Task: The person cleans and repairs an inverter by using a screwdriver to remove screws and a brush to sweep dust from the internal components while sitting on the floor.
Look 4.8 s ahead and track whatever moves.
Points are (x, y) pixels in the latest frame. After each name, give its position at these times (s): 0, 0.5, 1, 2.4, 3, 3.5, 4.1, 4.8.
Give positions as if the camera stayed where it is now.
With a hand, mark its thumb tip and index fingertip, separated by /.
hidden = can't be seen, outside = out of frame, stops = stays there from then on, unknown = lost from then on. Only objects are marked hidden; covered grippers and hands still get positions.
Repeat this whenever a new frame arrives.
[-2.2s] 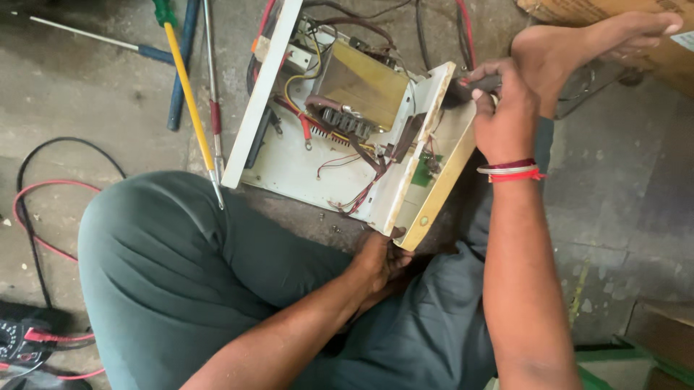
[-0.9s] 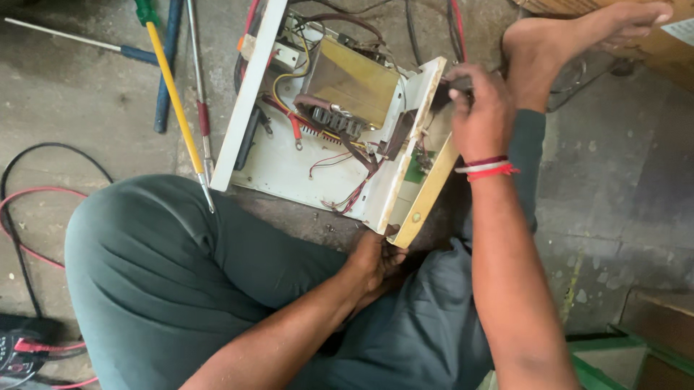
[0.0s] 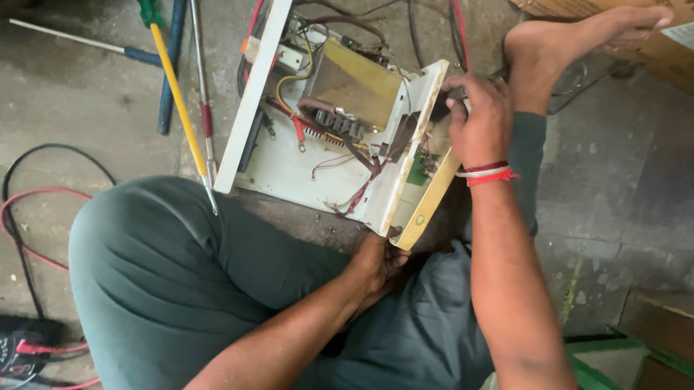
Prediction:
dark paintbrush: (453, 95) (460, 94) (456, 106) (464, 119) (458, 109) (509, 145) (534, 180) (483, 198)
cream plastic inverter front panel with green circuit board: (427, 173) (430, 173) (428, 175) (432, 176) (431, 173) (433, 160) (424, 161) (412, 167)
left hand: (397, 229)/(400, 231) (397, 228)/(400, 231) (396, 228)/(400, 231) (397, 230)/(399, 233) (398, 229)/(400, 233) (394, 219)/(402, 232) (400, 234)/(401, 240) (375, 231)/(394, 241)
right hand: (458, 100)/(457, 87) (454, 98)/(469, 80) (441, 108)/(454, 88) (460, 117)/(461, 102) (457, 109)/(459, 93) (506, 155)/(526, 141) (527, 193)/(541, 186) (526, 199)/(521, 188)

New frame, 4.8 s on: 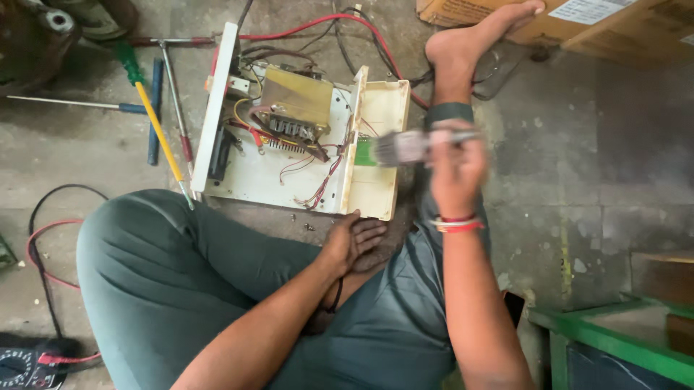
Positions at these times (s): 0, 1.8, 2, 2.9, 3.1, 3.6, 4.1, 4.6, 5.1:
dark paintbrush: (418, 145) (553, 227) (522, 194) (456, 77) (437, 45) (396, 59) (395, 72) (386, 61) (387, 61)
cream plastic inverter front panel with green circuit board: (378, 151) (408, 141) (409, 145) (402, 161) (395, 161) (393, 160) stops
left hand: (357, 211)/(377, 219) (400, 193)/(416, 199) (398, 198)/(410, 205) (389, 204)/(389, 207) (386, 208)/(386, 208) (379, 206)/(382, 212) stops
right hand: (447, 136)/(446, 131) (563, 192)/(567, 195) (549, 170)/(543, 167) unknown

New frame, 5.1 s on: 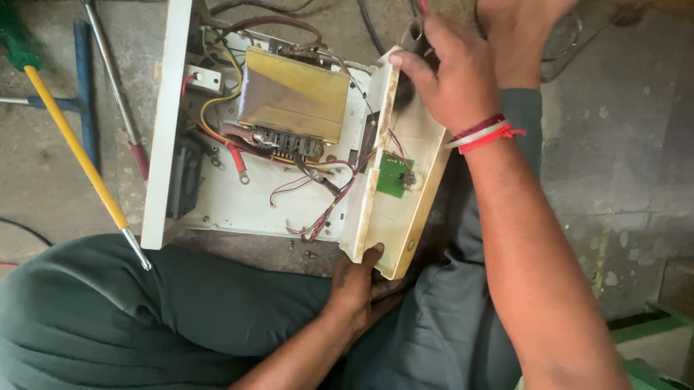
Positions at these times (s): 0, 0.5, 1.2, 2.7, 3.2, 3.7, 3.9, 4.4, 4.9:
dark paintbrush: (412, 56) (420, 49) (420, 62) (559, 16) (539, 27) (536, 27) (559, 7) outside outside
cream plastic inverter front panel with green circuit board: (409, 179) (414, 178) (412, 183) (400, 190) (397, 202) (389, 198) (399, 188) (409, 175) (413, 164)
left hand: (380, 250)/(382, 249) (381, 247)/(384, 246) (380, 248)/(383, 244) (384, 245)/(390, 240) (386, 247)/(389, 238) (387, 249)/(388, 235) (387, 248)/(381, 233) (390, 230)/(352, 222) (391, 231)/(354, 222)
right hand: (396, 57)/(420, 36) (400, 48)/(417, 39) (399, 56)/(415, 41) (638, 11)/(616, 17) (614, 10)/(589, 19) (614, 5)/(592, 13) outside/(619, 2) (554, 10)/outside (516, 37)/(521, 5)

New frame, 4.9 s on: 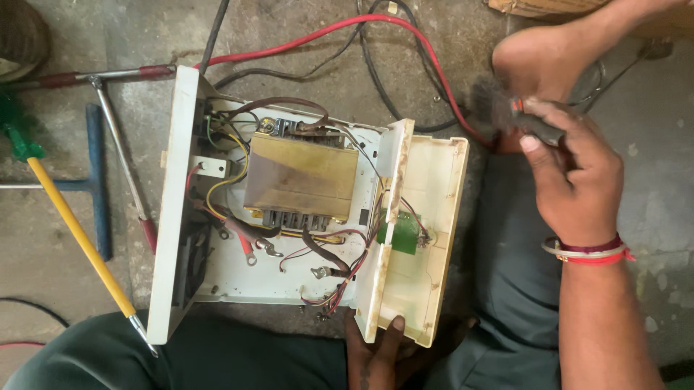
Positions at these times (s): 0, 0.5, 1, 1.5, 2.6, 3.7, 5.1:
dark paintbrush: (514, 114) (486, 134) (476, 155) (476, 155) (476, 155) hidden hidden
cream plastic inverter front panel with green circuit board: (423, 238) (428, 230) (424, 232) (428, 242) (428, 234) (421, 243) (418, 253)
left hand: (401, 317)/(362, 295) (400, 320)/(380, 295) (408, 319)/(391, 302) (410, 322)/(386, 300) (407, 319)/(390, 297) (405, 325)/(394, 304) (402, 321)/(397, 304)
right hand: (531, 141)/(535, 112) (487, 190)/(492, 149) (441, 228)/(459, 202) (420, 215)/(431, 198) (452, 241)/(439, 226) (448, 241)/(449, 206) (449, 246)/(450, 210)

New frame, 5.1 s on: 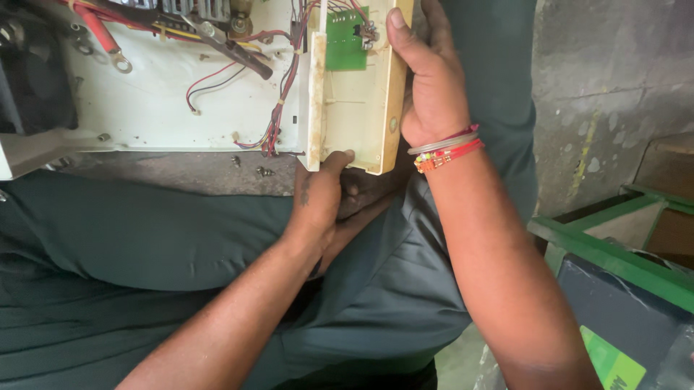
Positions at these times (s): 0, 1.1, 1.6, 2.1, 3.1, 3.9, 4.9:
cream plastic inverter front panel with green circuit board: (364, 56) (364, 57) (362, 58) (364, 60) (368, 61) (365, 60) (369, 41)
left hand: (349, 155)/(345, 141) (348, 155)/(340, 138) (348, 155)/(339, 138) (348, 155)/(349, 147) (348, 156)/(345, 148) (343, 154)/(341, 145) (372, 199)/(352, 174)
right hand: (400, 19)/outside (398, 18)/outside (396, 19)/outside (401, 18)/(388, 7) (400, 20)/(392, 5) (395, 19)/(389, 4) (402, 12)/outside

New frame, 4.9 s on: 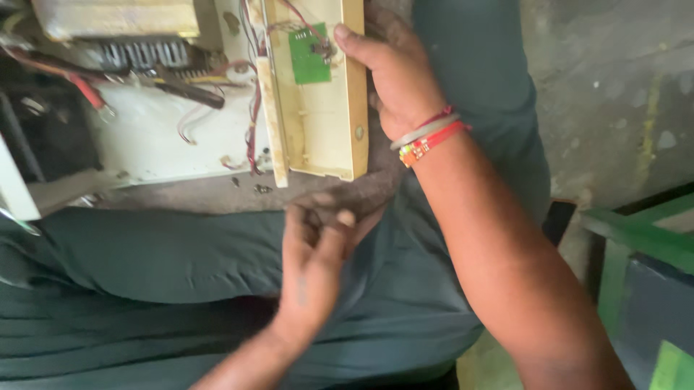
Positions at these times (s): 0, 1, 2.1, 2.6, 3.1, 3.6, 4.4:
cream plastic inverter front panel with green circuit board: (323, 63) (335, 45) (337, 50) (336, 50) (335, 52) (333, 49) (331, 48)
left hand: (344, 206)/(330, 185) (340, 80)/(331, 45) (349, 60)/(336, 63) (346, 59)/(337, 69) (345, 60)/(338, 73) (345, 61)/(334, 70) (346, 69)/(326, 51)
right hand: (341, 33)/(340, 8) (347, 21)/(348, 2) (354, 33)/(358, 13) (353, 33)/(360, 12) (351, 35)/(347, 15) (350, 34)/(347, 7) (349, 26)/(349, 5)

